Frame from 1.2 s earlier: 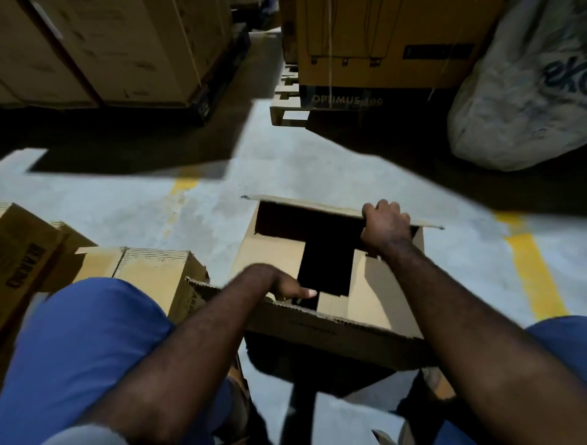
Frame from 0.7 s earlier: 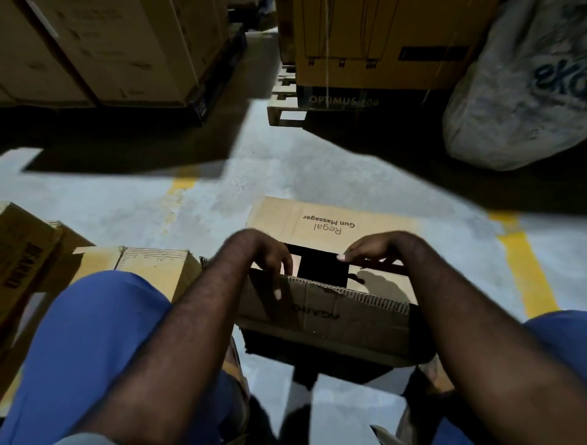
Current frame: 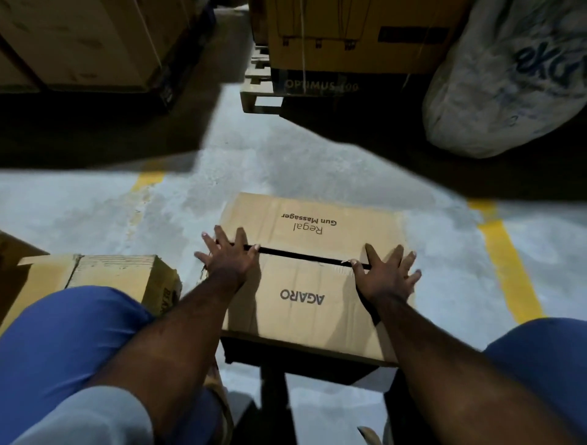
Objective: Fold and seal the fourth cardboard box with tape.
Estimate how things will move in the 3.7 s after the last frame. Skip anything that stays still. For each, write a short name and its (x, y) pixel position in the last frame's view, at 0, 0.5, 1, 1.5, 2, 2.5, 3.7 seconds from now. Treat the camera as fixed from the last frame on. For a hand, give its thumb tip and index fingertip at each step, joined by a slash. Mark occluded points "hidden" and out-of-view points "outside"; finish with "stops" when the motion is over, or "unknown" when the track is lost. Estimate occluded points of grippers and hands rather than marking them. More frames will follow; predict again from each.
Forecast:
AGARO gun massager cardboard box: (310, 275) (308, 271) (289, 214) (137, 204) outside outside outside
left hand: (255, 245)/(239, 231) (259, 237)/(236, 224) (229, 190)/(194, 180) (32, 196)/outside outside outside (23, 307)/outside
right hand: (355, 262)/(367, 250) (369, 256)/(386, 243) (353, 185)/(369, 167) (195, 145)/(215, 120) (22, 235)/(37, 203) outside (7, 311)/outside

